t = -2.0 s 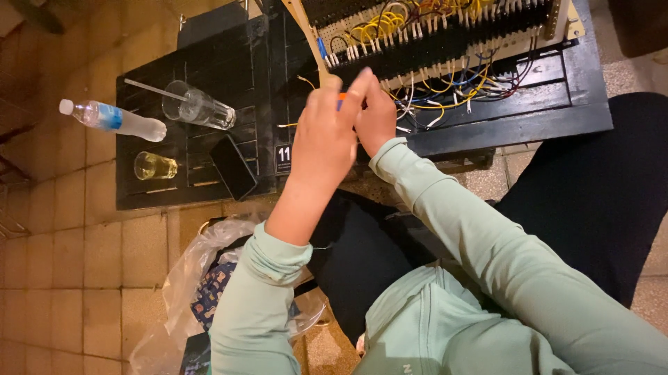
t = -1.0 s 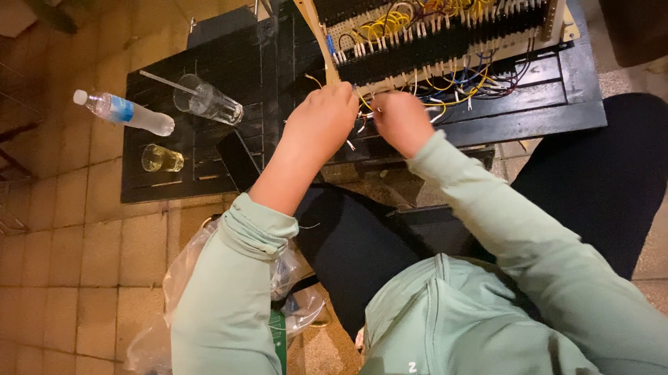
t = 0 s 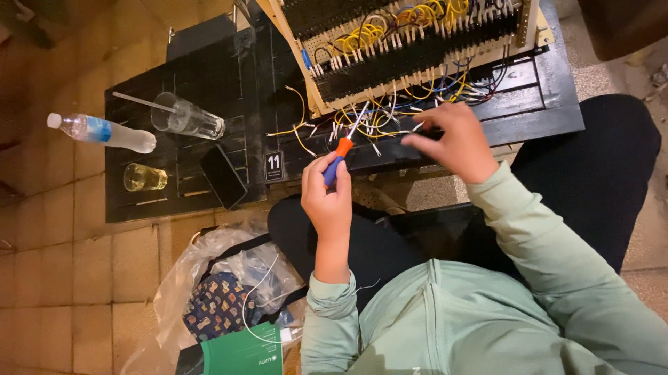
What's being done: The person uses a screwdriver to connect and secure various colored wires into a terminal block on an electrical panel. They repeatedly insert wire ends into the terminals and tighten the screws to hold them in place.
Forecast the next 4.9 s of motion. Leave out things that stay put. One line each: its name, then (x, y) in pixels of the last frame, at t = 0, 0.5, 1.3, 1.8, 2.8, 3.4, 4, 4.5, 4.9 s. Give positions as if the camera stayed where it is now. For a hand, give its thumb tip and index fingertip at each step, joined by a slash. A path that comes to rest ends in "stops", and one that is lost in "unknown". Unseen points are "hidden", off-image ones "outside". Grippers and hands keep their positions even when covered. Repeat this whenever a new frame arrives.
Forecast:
orange and blue screwdriver: (343, 148) (343, 154) (361, 127) (381, 101) (389, 92) (387, 93) (385, 95) (387, 94) hidden
left hand: (340, 163)/(334, 155) (338, 170)/(331, 164) (356, 139)/(348, 137) (381, 116)/(389, 110) (384, 117)/(413, 76) (401, 106)/(398, 72) (395, 103)/(381, 67) (396, 97)/(392, 58) (402, 99)/(399, 61)
right hand: (406, 140)/(414, 121) (402, 122)/(405, 117) (394, 93)/(398, 83) (390, 94)/(395, 85) (397, 92)/(394, 94) (391, 90)/(389, 89) (393, 88)/(402, 86) (392, 89)/(388, 87) (392, 92)/(389, 90)

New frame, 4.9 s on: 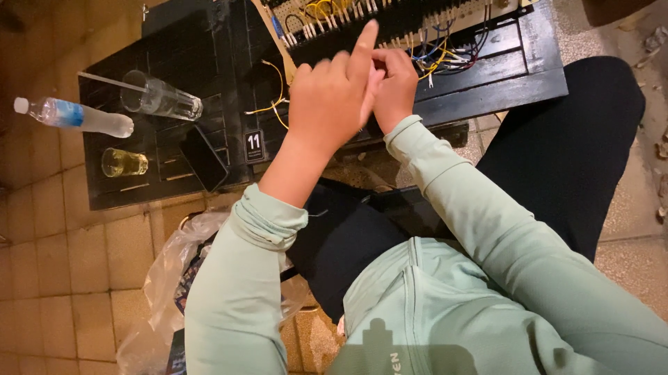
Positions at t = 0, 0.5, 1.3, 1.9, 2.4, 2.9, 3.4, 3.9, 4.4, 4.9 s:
orange and blue screwdriver: hidden hidden (364, 60) (351, 61) (317, 121) (328, 92) (340, 81) (353, 66) (359, 65) hidden
left hand: (377, 67)/(370, 23) (379, 59)/(365, 36) (364, 70)/(363, 29) (359, 55)/(350, 48) (282, 136)/(294, 132) (308, 113)/(307, 106) (337, 99)/(329, 94) (368, 76)/(368, 27) (366, 78)/(382, 42) (391, 69)/(363, 31)
right hand: (370, 62)/(367, 59) (374, 59)/(367, 64) (372, 60)/(383, 68) (371, 61)/(368, 64) (368, 57)/(369, 54) (366, 55)/(377, 54) (365, 54)/(376, 48) (362, 47)/(372, 56) (368, 58)/(383, 66) (377, 48)/(376, 51)

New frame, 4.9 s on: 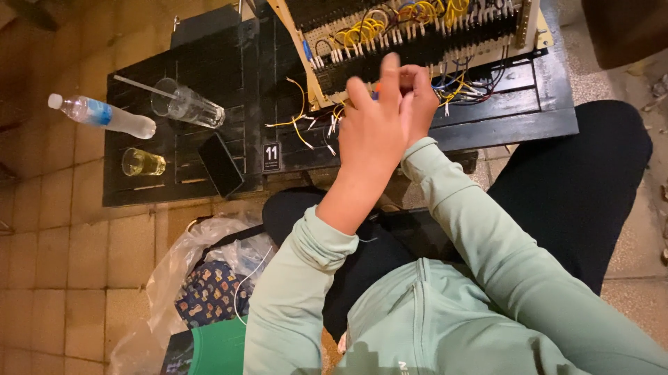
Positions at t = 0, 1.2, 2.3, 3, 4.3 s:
left hand: (411, 96)/(389, 61) (384, 92)/(369, 68) (395, 95)/(427, 75) (409, 94)/(414, 75) (387, 115)/(408, 105)
right hand: (398, 75)/(396, 78) (395, 83)/(398, 74) (397, 84)/(397, 86) (402, 82)/(406, 72) (401, 84)/(408, 69)

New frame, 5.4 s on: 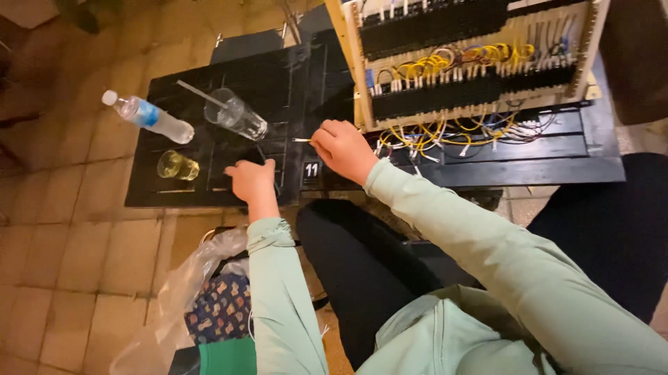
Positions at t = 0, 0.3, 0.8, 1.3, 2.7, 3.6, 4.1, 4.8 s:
orange and blue screwdriver: hidden hidden hidden hidden (381, 143) (381, 133) (382, 131) (382, 127)
black smartphone: (250, 157) (254, 159) (254, 167) (252, 166) (260, 178) stops
short yellow wire with white ends: (311, 141) (407, 110) (499, 116) (472, 134) hidden hidden hidden hidden
left hand: (269, 163)/(240, 169) (269, 167)/(240, 171) (268, 168)/(218, 163) (269, 170)/(222, 159) (384, 161)/(385, 154) (386, 138)/(373, 98) (387, 134)/(376, 126) (387, 132)/(376, 122)
right hand: (313, 141)/(320, 144) (407, 111)/(405, 117) (507, 116)/(506, 120) (475, 137)/(476, 136) (384, 137)/(389, 138) (385, 133)/(389, 138) (387, 133)/(385, 137) (384, 131)/(382, 137)

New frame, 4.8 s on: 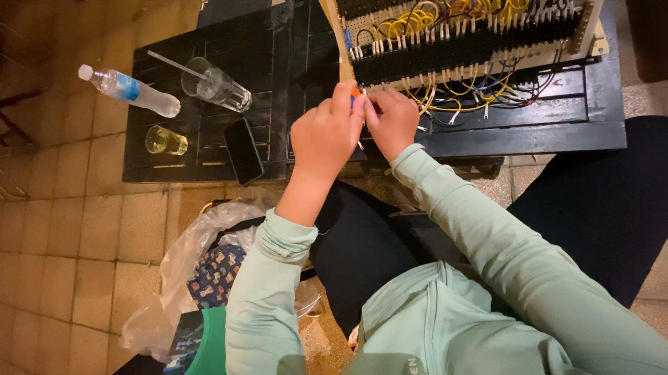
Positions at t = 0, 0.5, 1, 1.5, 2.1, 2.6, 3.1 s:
orange and blue screwdriver: (355, 93) (352, 94) (325, 119) (327, 146) (326, 143) (343, 117) (353, 99)
left hand: (361, 98)/(349, 87) (354, 101)/(349, 71) (296, 133)/(301, 127) (302, 163)/(312, 158) (303, 160)/(308, 155) (344, 132)/(338, 128) (363, 102)/(338, 72)
right hand: (367, 97)/(365, 103) (364, 97)/(367, 103) (364, 90)/(366, 97) (366, 93)/(368, 96) (363, 88)/(365, 89) stops

